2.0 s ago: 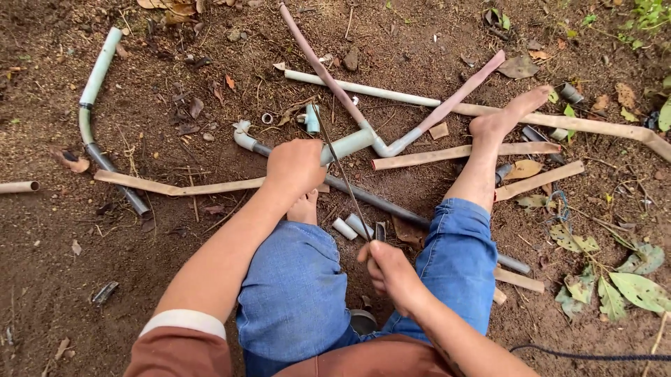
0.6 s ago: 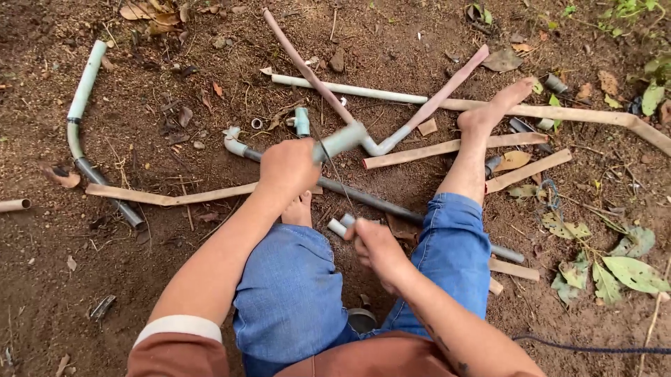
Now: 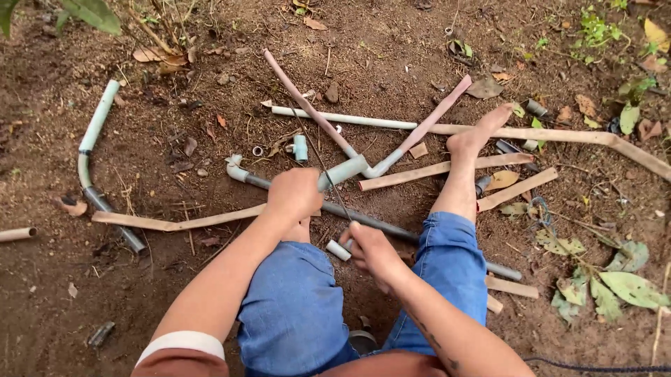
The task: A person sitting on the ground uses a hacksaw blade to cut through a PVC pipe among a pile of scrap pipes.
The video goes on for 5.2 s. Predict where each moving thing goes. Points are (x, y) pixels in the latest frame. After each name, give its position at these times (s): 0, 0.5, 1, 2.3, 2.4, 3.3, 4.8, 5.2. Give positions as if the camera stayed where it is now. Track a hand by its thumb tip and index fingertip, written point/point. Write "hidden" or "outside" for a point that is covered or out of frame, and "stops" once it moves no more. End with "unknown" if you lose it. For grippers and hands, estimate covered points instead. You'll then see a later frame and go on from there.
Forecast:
short grey-green PVC pipe: (339, 174) (344, 175) (355, 169) (353, 167) (354, 169) (353, 171) (340, 168) (342, 172)
thin dark hacksaw: (329, 180) (331, 179) (340, 182) (339, 182) (338, 182) (338, 185) (335, 166) (345, 150)
left hand: (316, 195)/(313, 187) (327, 193)/(321, 188) (341, 177)/(335, 192) (338, 170)/(330, 190) (338, 170)/(330, 190) (339, 173)/(333, 192) (346, 187)/(332, 181) (330, 196)/(327, 184)
right hand: (356, 225)/(341, 243) (355, 216)/(342, 211) (365, 216)/(355, 207) (526, 98)/(523, 106) (527, 104)/(523, 112) (511, 107)/(520, 106) (360, 215)/(346, 220) (378, 215)/(359, 221)

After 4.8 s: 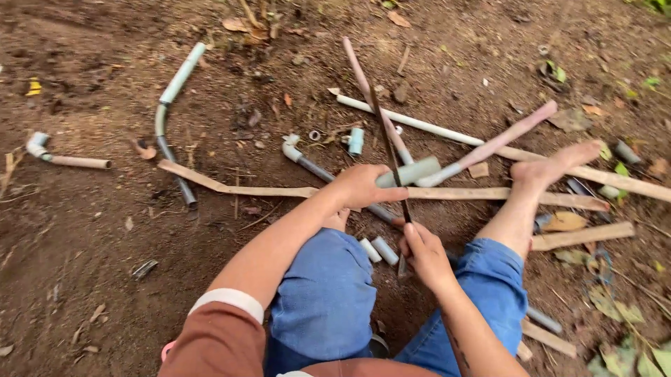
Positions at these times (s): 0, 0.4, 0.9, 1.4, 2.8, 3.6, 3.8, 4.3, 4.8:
short grey-green PVC pipe: (404, 174) (402, 177) (400, 174) (398, 176) (397, 179) (389, 169) (397, 176) (394, 173) (392, 173)
thin dark hacksaw: (395, 170) (411, 157) (391, 169) (388, 172) (386, 171) (381, 211) (387, 198) (395, 203) (395, 210)
left hand: (408, 194)/(390, 184) (385, 198)/(383, 186) (381, 192)/(374, 181) (380, 192)/(372, 186) (373, 196)/(370, 188) (369, 188)/(365, 180) (369, 195)/(365, 188) (373, 191)/(368, 180) (372, 183)/(362, 187)
right hand: (411, 224)/(394, 225) (432, 229)/(410, 229) (416, 235)/(396, 240) (413, 235)/(394, 240) (406, 230)/(388, 236) (398, 269)/(383, 279) (411, 255)/(390, 263) (421, 268)/(400, 280) (424, 279)/(405, 294)

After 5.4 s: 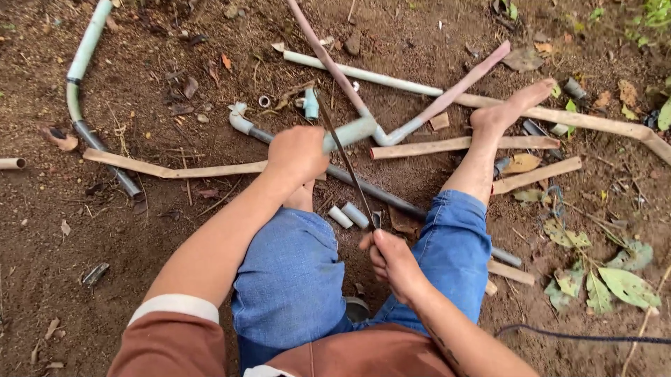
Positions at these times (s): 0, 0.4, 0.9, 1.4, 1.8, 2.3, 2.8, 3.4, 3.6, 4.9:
short grey-green PVC pipe: (346, 135) (347, 133) (347, 139) (351, 143) (349, 138) (347, 136) (351, 138) (357, 144) (351, 136) (355, 142)
thin dark hacksaw: (349, 167) (346, 164) (346, 165) (349, 168) (348, 168) (347, 167) (351, 166) (341, 134) (346, 156) (341, 132)
left hand: (322, 153)/(321, 145) (320, 155)/(319, 146) (322, 157)/(321, 146) (325, 164)/(324, 149) (323, 161)/(320, 148) (324, 159)/(321, 148) (326, 163)/(323, 149) (332, 165)/(329, 156) (327, 160)/(324, 148) (329, 166)/(326, 148)
right hand: (380, 229)/(361, 245) (374, 225)/(356, 241) (373, 228)/(355, 244) (375, 228)/(358, 244) (374, 230)/(357, 244) (377, 231)/(359, 244) (379, 229)/(361, 244) (367, 197)/(350, 212) (373, 222)/(357, 242) (365, 190)/(347, 205)

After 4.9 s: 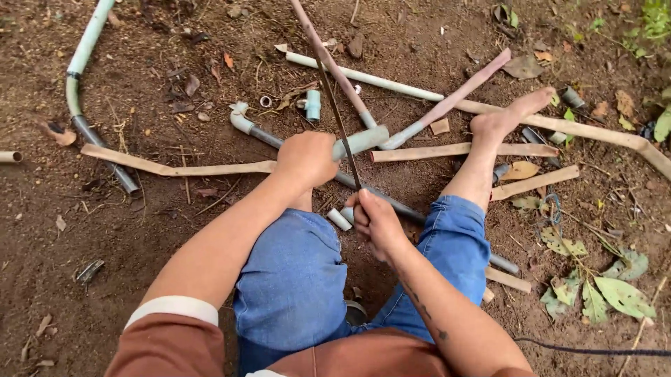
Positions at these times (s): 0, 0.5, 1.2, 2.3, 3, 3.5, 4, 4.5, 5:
thin dark hacksaw: (342, 132) (347, 139) (354, 167) (348, 135) (354, 171) (353, 163) (351, 150) (350, 144) (353, 142)
left hand: (330, 166)/(327, 148) (333, 163)/(332, 148) (332, 158)/(329, 145) (332, 165)/(327, 160) (334, 154)/(322, 151) (334, 149)/(327, 148) (335, 158)/(330, 153) (336, 162)/(332, 155) (339, 170)/(336, 159)
right hand: (365, 190)/(347, 205) (371, 202)/(353, 216) (381, 229)/(365, 243) (369, 195)/(354, 213) (374, 232)/(362, 247) (382, 224)/(364, 239) (378, 215)/(361, 229) (375, 209)/(356, 223) (376, 208)/(358, 221)

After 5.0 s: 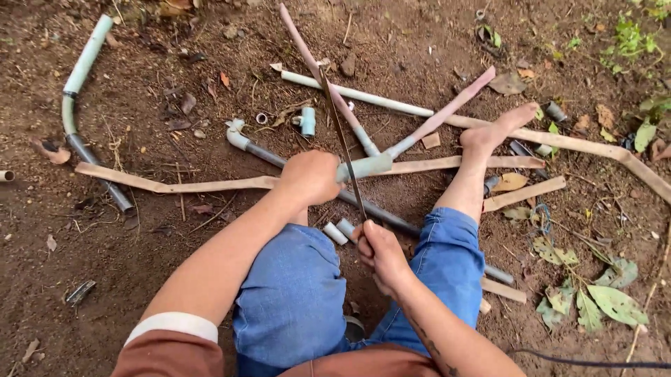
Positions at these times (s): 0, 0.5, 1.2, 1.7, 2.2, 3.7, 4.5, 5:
short grey-green PVC pipe: (361, 168) (358, 162) (357, 159) (358, 159) (362, 173) (349, 152) (352, 162) (350, 161)
thin dark hacksaw: (347, 159) (355, 159) (357, 164) (345, 146) (346, 152) (343, 167) (363, 181) (357, 178)
left hand: (334, 186)/(331, 175) (338, 180)/(330, 170) (339, 180)/(331, 169) (337, 182)/(330, 170) (334, 190)/(335, 179) (331, 172)/(323, 172) (342, 181)/(325, 177) (340, 179)/(324, 181)
right hand: (371, 222)/(353, 236) (374, 222)/(354, 239) (382, 232)/(377, 225) (368, 210)/(368, 206) (363, 216)/(365, 212) (371, 243)/(375, 226) (379, 233)/(381, 223) (372, 227)/(378, 220)

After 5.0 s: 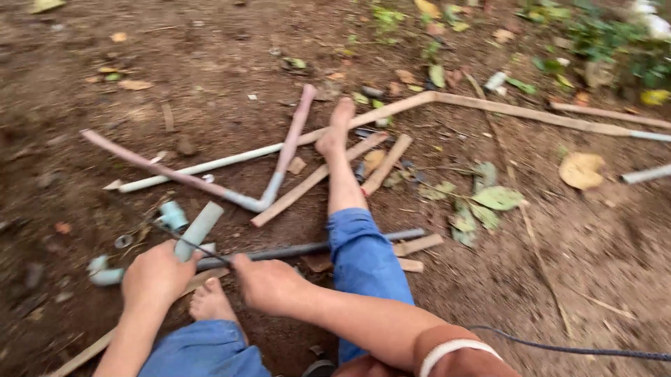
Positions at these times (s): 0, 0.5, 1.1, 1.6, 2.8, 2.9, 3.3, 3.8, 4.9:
short grey-green PVC pipe: (196, 234) (177, 230) (181, 238) (195, 239) (189, 233) (200, 236) (206, 234) (203, 230) (200, 229)
thin dark hacksaw: (202, 249) (186, 245) (190, 254) (183, 244) (197, 247) (197, 240) (191, 237) (187, 231) (186, 232)
left hand: (195, 257)/(183, 267) (172, 261)/(161, 257) (172, 272)/(161, 262) (184, 269)/(179, 263) (177, 268)/(168, 265) (191, 267)/(182, 266) (190, 271)/(184, 268) (196, 260)/(185, 250) (190, 263)/(182, 259)
right hand: (246, 282)/(248, 271) (256, 291)/(251, 286) (257, 296)/(255, 292) (250, 283)/(248, 276) (253, 292)/(254, 278) (245, 281)/(247, 268) (249, 281)/(247, 266) (242, 265)/(243, 259) (248, 276)/(245, 260)

